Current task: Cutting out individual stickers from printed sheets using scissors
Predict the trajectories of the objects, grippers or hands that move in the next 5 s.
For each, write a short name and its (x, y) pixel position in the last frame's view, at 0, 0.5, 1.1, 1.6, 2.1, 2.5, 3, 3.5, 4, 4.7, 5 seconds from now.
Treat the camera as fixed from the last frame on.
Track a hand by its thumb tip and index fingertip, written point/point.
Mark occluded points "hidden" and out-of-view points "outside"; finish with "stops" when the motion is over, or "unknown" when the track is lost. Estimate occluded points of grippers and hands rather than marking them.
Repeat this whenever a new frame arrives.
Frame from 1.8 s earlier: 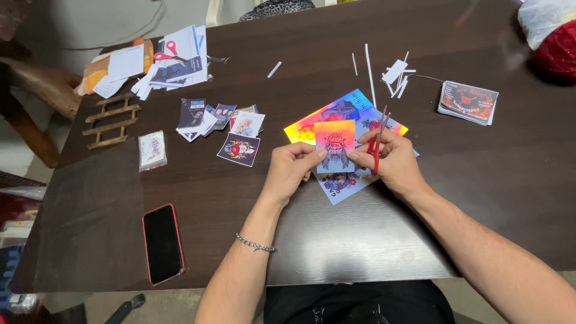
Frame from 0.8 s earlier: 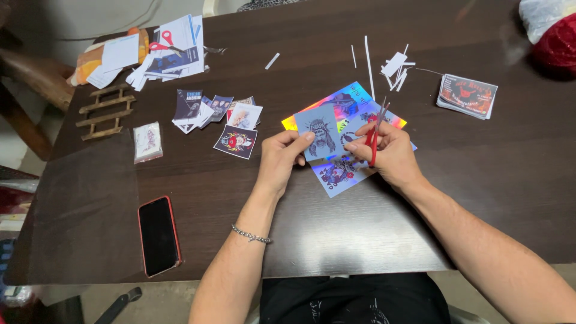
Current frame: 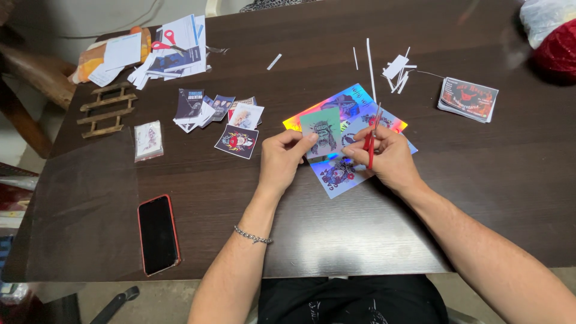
holographic sticker with bearded face: (322, 133) (321, 132) (323, 134) (323, 136) (308, 132) (308, 129) (307, 125) (309, 127) (310, 127) stops
red-handled scissors: (373, 137) (371, 140) (370, 141) (367, 146) (365, 144) (358, 150) (347, 164) stops
left hand: (315, 136)/(310, 145) (315, 136)/(311, 146) (312, 131)/(314, 143) (318, 135)/(317, 148) (307, 129)/(308, 142) (305, 128)/(308, 142) (311, 130)/(310, 142) (313, 132)/(311, 146) (315, 135)/(313, 148) stops
right hand: (346, 153)/(355, 140) (346, 154)/(354, 139) (346, 156)/(353, 140) (344, 160)/(350, 144) (339, 156)/(344, 151) (337, 165)/(340, 165) (329, 182)/(331, 183) (326, 185)/(329, 186) (327, 186)/(331, 186) stops

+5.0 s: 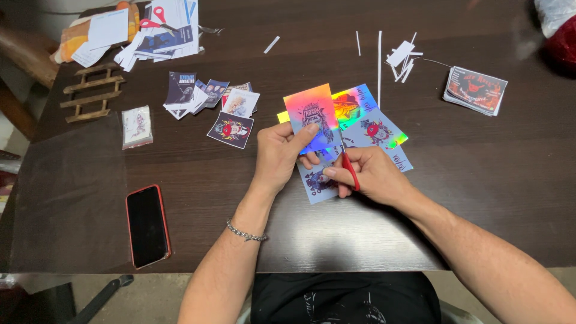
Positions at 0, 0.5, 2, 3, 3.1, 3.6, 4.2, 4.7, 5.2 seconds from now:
holographic sticker with bearded face: (312, 118) (315, 120) (318, 124) (315, 127) (312, 131) (313, 135) (314, 137) (312, 136) (322, 144)
red-handled scissors: (347, 159) (347, 159) (348, 158) (346, 161) (343, 163) (345, 165) (344, 165) (343, 159) (359, 139)
left hand: (317, 127)/(315, 140) (319, 129)/(316, 141) (322, 134)/(319, 146) (320, 130)/(316, 144) (317, 131)/(311, 145) (317, 134)/(314, 147) (318, 135)/(314, 147) (318, 135)/(314, 147) (329, 144)/(320, 157)
right hand: (327, 175)/(333, 181) (327, 175)/(331, 179) (328, 171)/(334, 179) (324, 171)/(335, 181) (323, 175)/(333, 184) (323, 175)/(332, 184) (323, 173)/(328, 181) (325, 170)/(330, 177) (339, 151)/(343, 154)

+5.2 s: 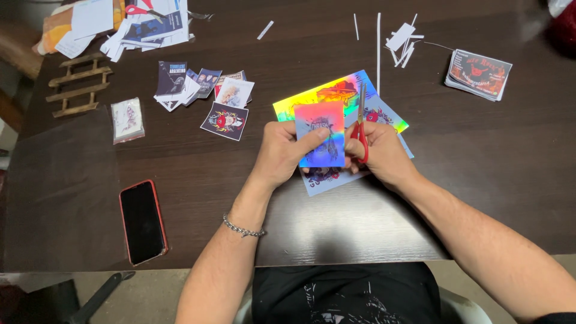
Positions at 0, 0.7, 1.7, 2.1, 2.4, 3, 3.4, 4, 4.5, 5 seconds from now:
holographic sticker with bearded face: (320, 135) (313, 125) (319, 142) (317, 142) (316, 143) (315, 143) (315, 144) (329, 151) (332, 118) (313, 117)
red-handled scissors: (359, 129) (383, 112) (355, 139) (354, 140) (354, 140) (354, 140) (354, 141) (375, 119) (379, 114) (382, 114)
left hand: (328, 134)/(319, 148) (320, 124)/(315, 137) (324, 140)/(320, 147) (322, 140)/(319, 146) (321, 142)/(318, 145) (320, 143)/(319, 146) (320, 142)/(319, 147) (337, 152)/(328, 160) (332, 125)/(325, 123) (332, 124)/(323, 133)
right hand: (338, 142)/(343, 145) (374, 107)/(356, 116) (341, 162)/(336, 145) (342, 162)/(336, 145) (341, 164)/(335, 146) (340, 166)/(335, 147) (340, 165)/(338, 152) (346, 142)/(350, 112) (350, 131)/(358, 114) (349, 132)/(357, 112)

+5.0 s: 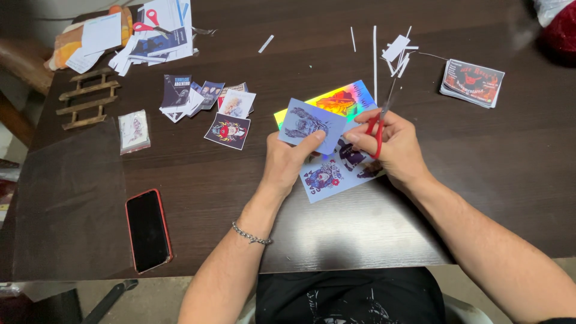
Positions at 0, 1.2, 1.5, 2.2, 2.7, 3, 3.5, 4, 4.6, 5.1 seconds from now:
holographic sticker with bearded face: (312, 126) (297, 121) (300, 123) (301, 124) (304, 126) (326, 142) (331, 141) (309, 139) stops
red-handled scissors: (380, 121) (345, 156) (345, 153) (345, 153) (377, 123) (384, 121) (372, 127) (347, 154) (347, 151) (361, 138)
left hand: (331, 132)/(323, 141) (312, 132)/(310, 124) (316, 134)/(314, 126) (317, 135)/(313, 125) (324, 138)/(324, 133) (336, 152)/(336, 150) (335, 148)/(331, 149) (317, 131)/(307, 147) (318, 133)/(308, 149) (320, 134)/(311, 150)
right hand: (347, 139)/(356, 121) (327, 178)/(327, 164) (329, 176)/(328, 163) (327, 174)/(327, 165) (353, 133)/(350, 129) (351, 134)/(358, 115) (343, 143)/(350, 124) (332, 172)/(331, 157) (331, 169)/(330, 156) (338, 149)/(341, 146)

